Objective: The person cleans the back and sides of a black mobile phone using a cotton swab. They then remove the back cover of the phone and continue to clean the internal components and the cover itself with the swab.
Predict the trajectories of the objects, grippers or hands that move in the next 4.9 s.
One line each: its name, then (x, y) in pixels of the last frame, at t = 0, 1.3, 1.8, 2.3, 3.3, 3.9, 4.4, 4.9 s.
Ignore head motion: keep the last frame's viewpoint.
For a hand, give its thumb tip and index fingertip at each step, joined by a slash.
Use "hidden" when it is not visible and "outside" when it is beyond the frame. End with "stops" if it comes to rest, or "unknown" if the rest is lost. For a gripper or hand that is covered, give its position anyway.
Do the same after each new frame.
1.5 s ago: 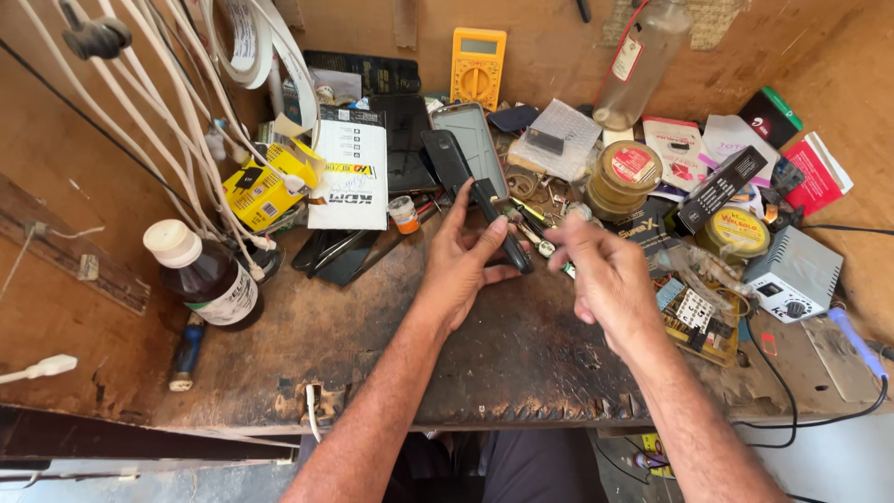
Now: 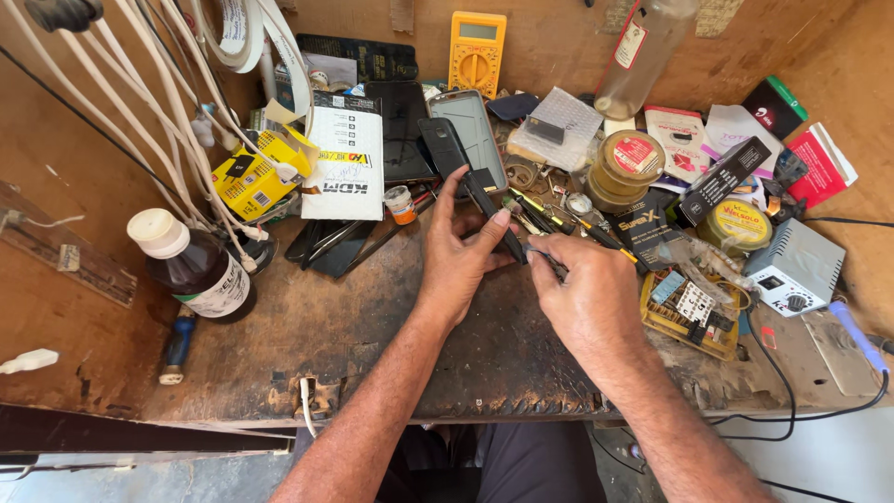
flat metal pry tool: (555, 265) (528, 231) (534, 232) (544, 263) (529, 215) stops
left hand: (505, 216)/(467, 168) (508, 211)/(458, 165) (508, 212)/(461, 166) (515, 230)/(460, 163) (524, 238)/(466, 162) stops
right hand: (533, 256)/(535, 240) (537, 242)/(533, 226) (534, 241)/(533, 226) (526, 246)/(524, 239) (522, 218)/(517, 200) (518, 216)/(516, 195) (522, 219)/(519, 199) (525, 226)/(519, 205)

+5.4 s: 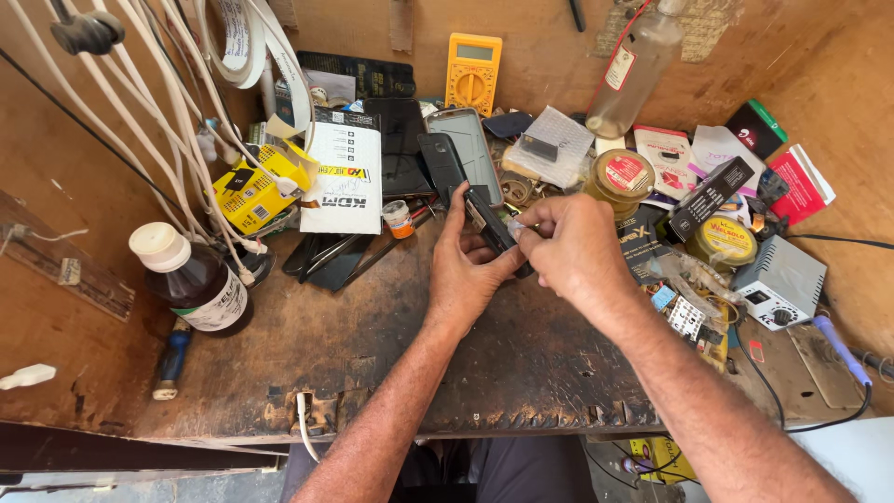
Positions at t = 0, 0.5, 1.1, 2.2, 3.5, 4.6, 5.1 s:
black keypad mobile phone: (494, 231) (490, 227) (500, 230) (501, 242) (509, 244) (511, 250) (513, 253)
flat metal pry tool: (522, 231) (525, 235) (540, 223) (567, 299) (584, 272) (540, 224) (539, 223)
left hand: (523, 247)/(463, 181) (521, 244)/(462, 181) (525, 253)/(461, 181) (515, 252)/(473, 197) (530, 275)/(490, 198) (529, 279)/(499, 202) (528, 279)/(500, 207)
right hand: (522, 236)/(522, 226) (517, 234)/(516, 225) (537, 227)/(535, 217) (534, 282)/(532, 258) (553, 254)/(546, 229) (524, 237)/(505, 200) (515, 240)/(500, 206)

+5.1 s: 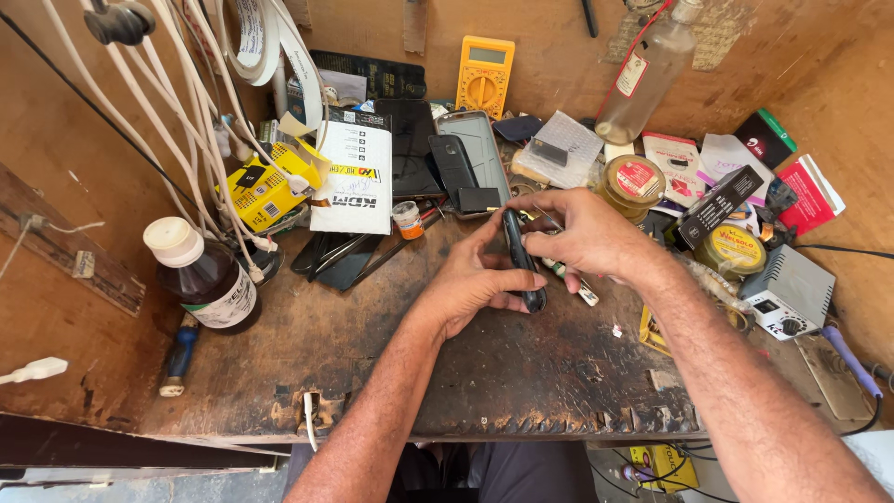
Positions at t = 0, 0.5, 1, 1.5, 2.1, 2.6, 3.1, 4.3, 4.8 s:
black keypad mobile phone: (521, 257) (524, 255) (521, 259) (518, 256) (518, 255) (513, 243) stops
flat metal pry tool: (548, 228) (545, 208) (543, 218) (541, 213) (535, 202) (575, 226) (564, 259) (561, 284) (539, 206)
left hand: (537, 283)/(509, 211) (540, 279)/(528, 218) (536, 282)/(511, 218) (534, 277)/(516, 217) (532, 274)/(523, 220) (528, 262)/(500, 194) (516, 249)/(492, 186) (520, 245)/(502, 189) (533, 260)/(500, 183)
right hand: (524, 244)/(509, 209) (519, 224)/(517, 209) (517, 237)/(515, 208) (513, 236)/(510, 213) (509, 218)/(507, 205) (538, 217)/(534, 211) (530, 263)/(521, 233) (534, 270)/(532, 244) (536, 210)/(529, 202)

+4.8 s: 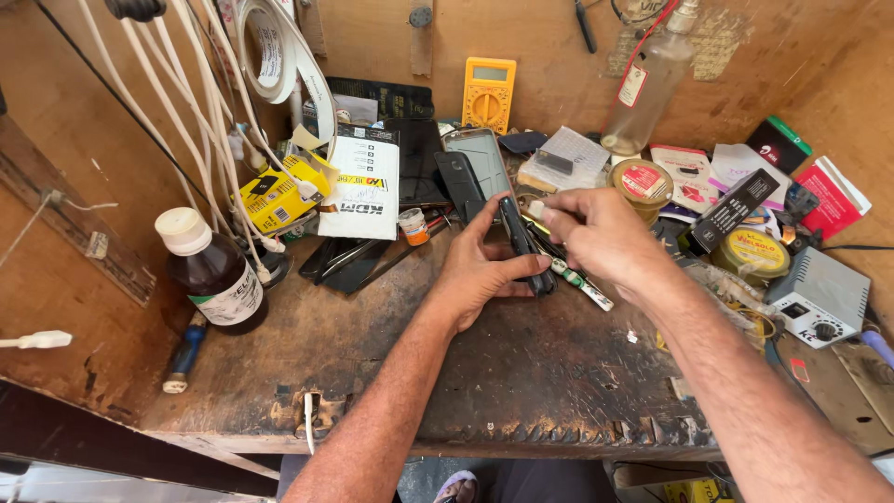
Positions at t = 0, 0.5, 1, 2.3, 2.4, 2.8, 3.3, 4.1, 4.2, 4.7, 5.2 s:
black keypad mobile phone: (525, 245) (523, 246) (524, 247) (514, 248) (509, 248) (514, 248) (511, 236) (512, 227) (514, 227) (531, 241) (521, 246)
black phone front cover: hidden hidden hidden hidden hidden hidden hidden (515, 223) (517, 223) (534, 237) (527, 245)
flat metal pry tool: (548, 214) (529, 210) (524, 210) hidden hidden hidden (599, 290) (584, 316) (585, 315) (598, 307) (577, 304)
left hand: (542, 264)/(508, 194) (539, 264)/(509, 196) (541, 266)/(511, 199) (541, 265)/(502, 200) (540, 264)/(501, 200) (540, 267)/(496, 203) (524, 246)/(485, 195) (516, 233)/(475, 180) (519, 236)/(475, 182) (527, 245)/(492, 195) (544, 256)/(500, 208)
right hand: (544, 217)/(538, 212) (529, 214)/(531, 202) (524, 213)/(525, 200) (515, 207)/(516, 203) (512, 214)/(514, 211) (513, 213)/(512, 208) (582, 243)/(580, 259) (565, 260)/(547, 262) (563, 263)/(556, 261) (572, 265)/(563, 237) (549, 295)/(568, 240)

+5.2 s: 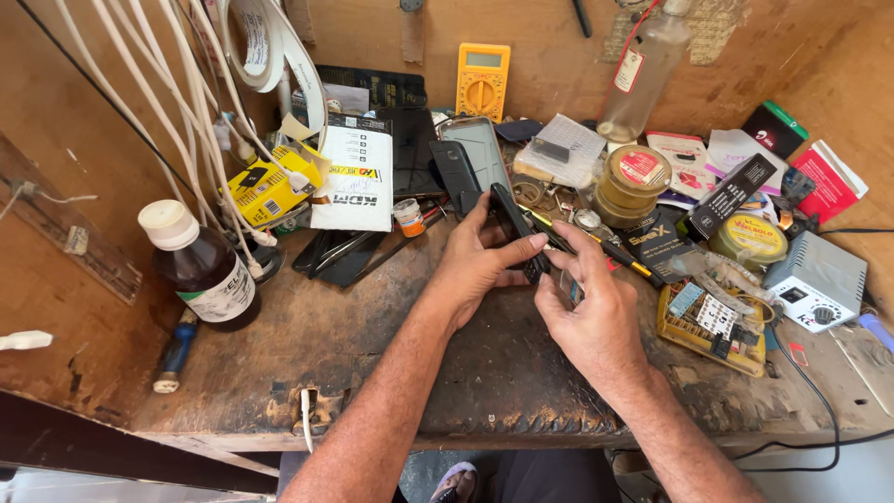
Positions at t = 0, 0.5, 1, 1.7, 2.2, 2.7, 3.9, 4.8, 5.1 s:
flat metal pry tool: (573, 289) (580, 280) (596, 263) (535, 219) (538, 221) (530, 215) hidden (519, 193) (515, 193)
right hand: (544, 280)/(563, 224) (547, 276)/(570, 217) (588, 229)/(559, 240) (532, 221)/(536, 209) (528, 220)/(534, 209) (527, 217)/(532, 213) (509, 200)/(512, 189) (519, 195)/(524, 190) (515, 197)/(520, 187)

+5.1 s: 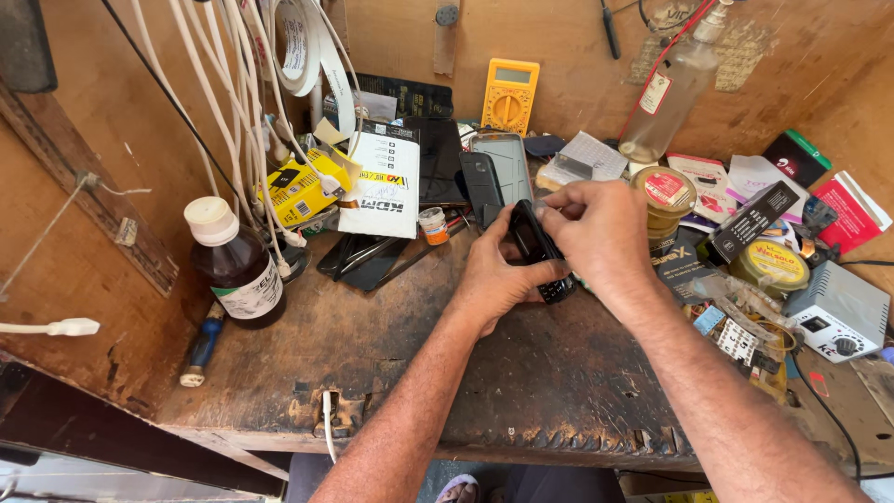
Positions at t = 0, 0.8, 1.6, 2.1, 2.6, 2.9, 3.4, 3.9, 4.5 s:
black keypad mobile phone: (538, 250) (541, 257) (550, 268) (572, 266) (580, 261) (586, 255) (592, 253) stops
black phone front cover: (542, 249) (545, 256) (544, 267) (545, 255) (525, 252) (492, 200) (518, 175) (520, 192) (521, 245)
flat metal pry tool: (545, 210) (609, 309) (599, 324) (608, 316) (621, 326) stops
left hand: (564, 272)/(526, 207) (565, 279)/(517, 212) (564, 284)/(530, 220) (577, 257)/(552, 245) (552, 232)/(541, 232) (501, 183)/(507, 193) (512, 169)/(505, 160) (510, 178)/(503, 168) (524, 213)/(501, 198)
right hand: (545, 213)/(550, 204) (599, 250)/(584, 273) (574, 292)/(562, 258) (597, 267)/(571, 244) (622, 266)/(583, 251) (629, 262)/(591, 253) (636, 264)/(599, 250) (641, 261)/(600, 245) (642, 263)/(604, 251)

